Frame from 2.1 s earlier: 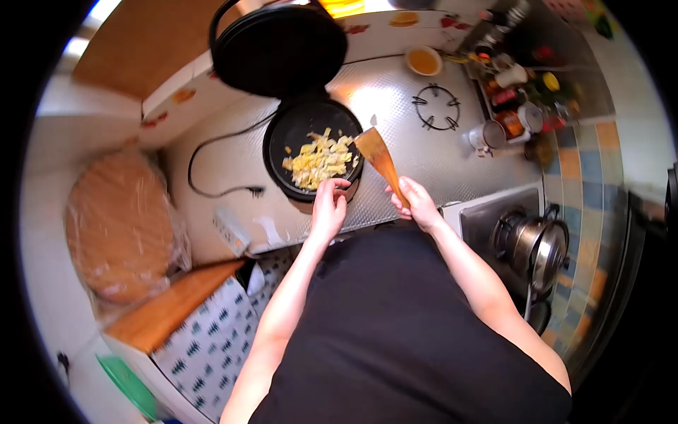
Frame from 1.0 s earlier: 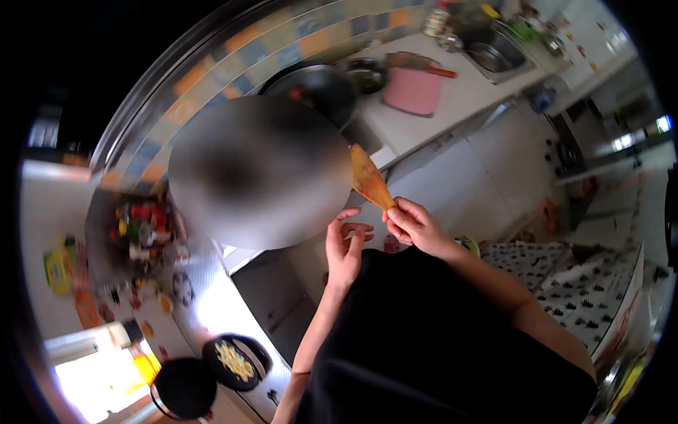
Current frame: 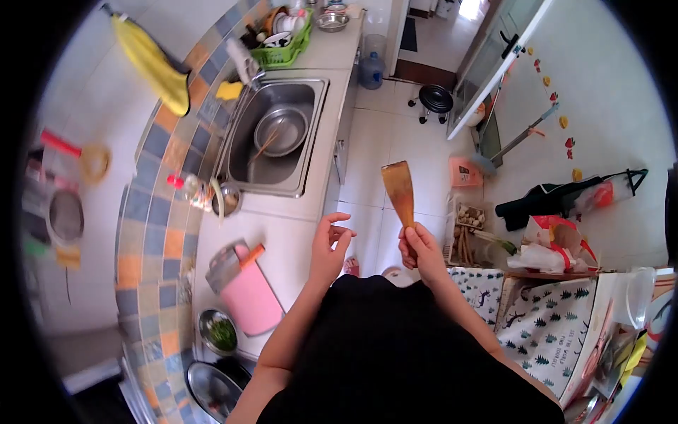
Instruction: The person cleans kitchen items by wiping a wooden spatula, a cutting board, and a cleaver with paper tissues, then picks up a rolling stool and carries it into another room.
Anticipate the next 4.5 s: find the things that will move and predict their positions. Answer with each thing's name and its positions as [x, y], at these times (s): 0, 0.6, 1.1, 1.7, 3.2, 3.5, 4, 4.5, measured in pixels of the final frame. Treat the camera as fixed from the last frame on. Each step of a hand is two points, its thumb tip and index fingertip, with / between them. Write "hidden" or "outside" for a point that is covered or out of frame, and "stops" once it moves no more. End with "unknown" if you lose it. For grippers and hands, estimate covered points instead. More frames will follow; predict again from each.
wooden spatula: [400, 196] [436, 48] [410, 10] outside outside outside [421, 35] [368, 47]
white paper tissue: hidden hidden hidden hidden outside [387, 18] [415, 55] [365, 86]
left hand: [348, 234]/[346, 218] [402, 79]/[399, 72] [385, 11]/[380, 7] outside outside [386, 26]/[375, 27] [436, 62]/[418, 62] [369, 80]/[363, 96]
right hand: [409, 229]/[402, 238] [439, 78]/[438, 84] [417, 31]/[417, 35] [387, 0]/[389, 2] outside [381, 4]/[385, 10] [404, 39]/[400, 42] [357, 59]/[351, 62]

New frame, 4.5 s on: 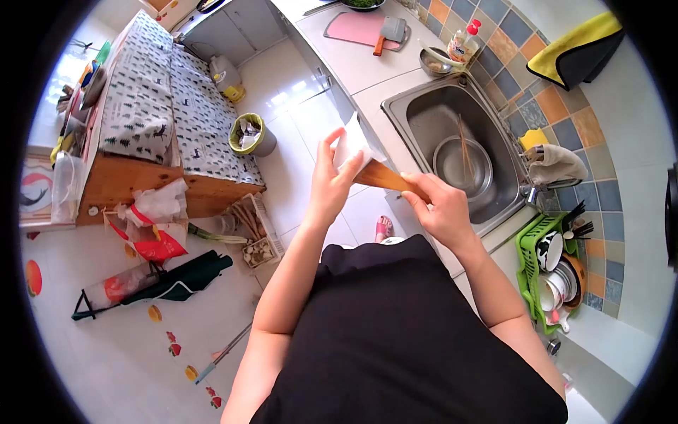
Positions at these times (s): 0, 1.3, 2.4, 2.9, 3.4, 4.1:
wooden spatula: [386, 178] [306, 40] [429, 56] stops
white paper tissue: [356, 145] [292, 32] [391, 49] [396, 47] [347, 22] [228, 23]
left hand: [354, 149]/[349, 133] [289, 23]/[287, 33] [383, 42]/[387, 45] [390, 46]/[394, 48] [344, 23]/[348, 23] [223, 25]/[225, 28]
right hand: [408, 194]/[408, 179] [314, 46]/[320, 37] [439, 63]/[443, 60] [440, 66]/[445, 60] [351, 13]/[356, 19] [227, 21]/[233, 18]

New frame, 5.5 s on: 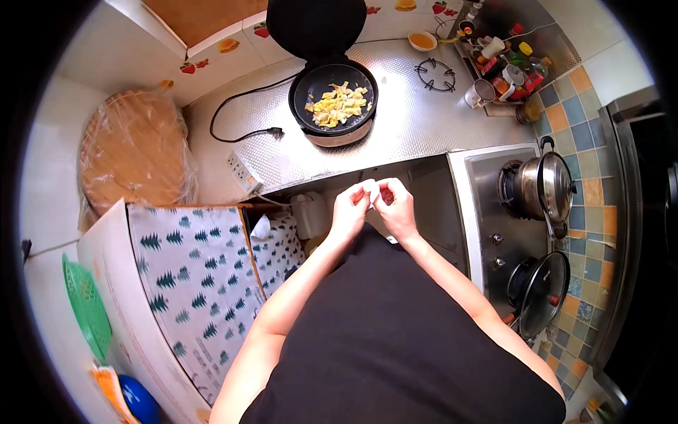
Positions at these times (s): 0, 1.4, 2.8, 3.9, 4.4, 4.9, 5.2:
white paper tissue: [375, 194] [382, 123] [448, 254] [463, 410] [481, 389] hidden hidden
left hand: [372, 192]/[375, 186] [367, 152]/[369, 148] [450, 257]/[444, 250] [464, 414]/[465, 411] [502, 345]/[505, 339] [496, 358]/[503, 348] [496, 371]/[499, 365]
right hand: [374, 193]/[375, 190] [387, 121]/[385, 115] [454, 252]/[457, 259] [470, 418]/[469, 413] [488, 393]/[490, 390] [502, 383]/[508, 384] [499, 377]/[503, 377]

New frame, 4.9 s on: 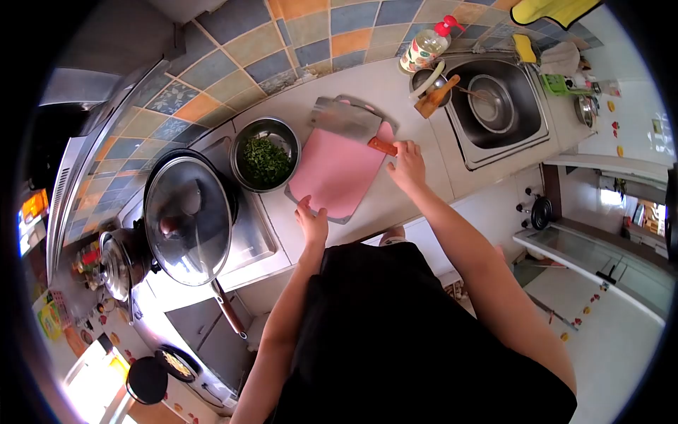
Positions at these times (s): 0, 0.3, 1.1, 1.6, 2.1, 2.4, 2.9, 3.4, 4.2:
white paper tissue: hidden hidden [422, 177] [419, 170] [416, 162] stops
cleaver with wooden handle: [350, 122] [350, 125] [373, 145] [438, 152] [496, 120] [504, 117] [485, 113] [480, 108] [493, 110]
left hand: [323, 210]/[308, 198] [352, 201]/[343, 192] [407, 187]/[402, 188] [462, 202]/[457, 202] [515, 154]/[511, 154] [523, 139]/[520, 142] [501, 127]/[499, 131] [494, 121]/[493, 125] [506, 121]/[507, 127]
right hand: [393, 161]/[397, 147] [385, 164]/[388, 150] [424, 174]/[420, 163] [473, 169]/[466, 150] [529, 144]/[526, 134] [527, 124]/[524, 122] [489, 109]/[485, 111] [500, 98]/[491, 99] [496, 104]/[493, 94]

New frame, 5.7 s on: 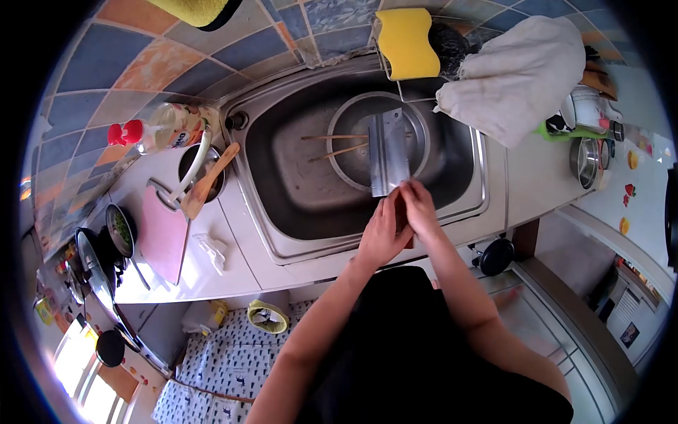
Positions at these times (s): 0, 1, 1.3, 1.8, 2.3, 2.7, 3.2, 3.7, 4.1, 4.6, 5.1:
cleaver with wooden handle: [389, 155] [414, 153] [404, 149] [398, 145] [396, 173] [377, 153] [373, 155] [373, 162] stops
left hand: [408, 223]/[398, 189] [362, 135]/[378, 139] [433, 178]/[427, 153] [432, 163]/[417, 134] [354, 124]/[335, 108] [327, 186]/[318, 164] [332, 207]/[324, 188] [346, 238]/[341, 216] [312, 258]/[301, 238] [203, 281]/[194, 270] [185, 262]/[186, 248]
right hand: [404, 182]/[399, 183] [431, 176]/[427, 185] [430, 177]/[419, 179] [432, 181]/[421, 191] [426, 199]/[422, 212] [409, 171]/[413, 164] [407, 172]/[405, 159] [361, 215]/[355, 197] [351, 218]/[342, 199] [180, 249]/[173, 244] [175, 203]/[177, 187]

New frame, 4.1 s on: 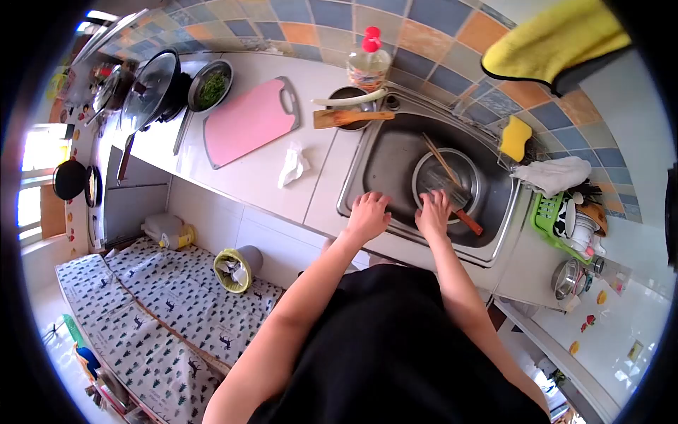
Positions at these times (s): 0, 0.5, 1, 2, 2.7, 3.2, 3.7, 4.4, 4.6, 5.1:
white paper tissue: [292, 165] [292, 165] [292, 165] hidden [298, 151] [494, 245] [425, 161] [441, 161] [412, 139] [495, 262]
pink cutting board: [250, 123] [250, 123] [252, 125] [268, 125] [407, 182] [451, 216] [468, 240] [463, 222] [466, 226] [474, 201]
left hand: [387, 217]/[388, 199] [281, 174]/[283, 160] [263, 153]/[265, 147] [264, 170]/[277, 161] [292, 168]/[303, 157] [479, 282]/[499, 265] [442, 203]/[441, 170] [449, 210]/[453, 173] [429, 181]/[425, 147] [478, 303]/[502, 277]
right hand: [420, 212]/[423, 196] [285, 137]/[282, 129] [292, 109]/[307, 101] [315, 160]/[309, 141] [443, 264]/[443, 236] [485, 275]/[485, 256] [497, 293]/[493, 277] [491, 288]/[489, 270] [492, 290]/[492, 270] [494, 278]/[495, 264]

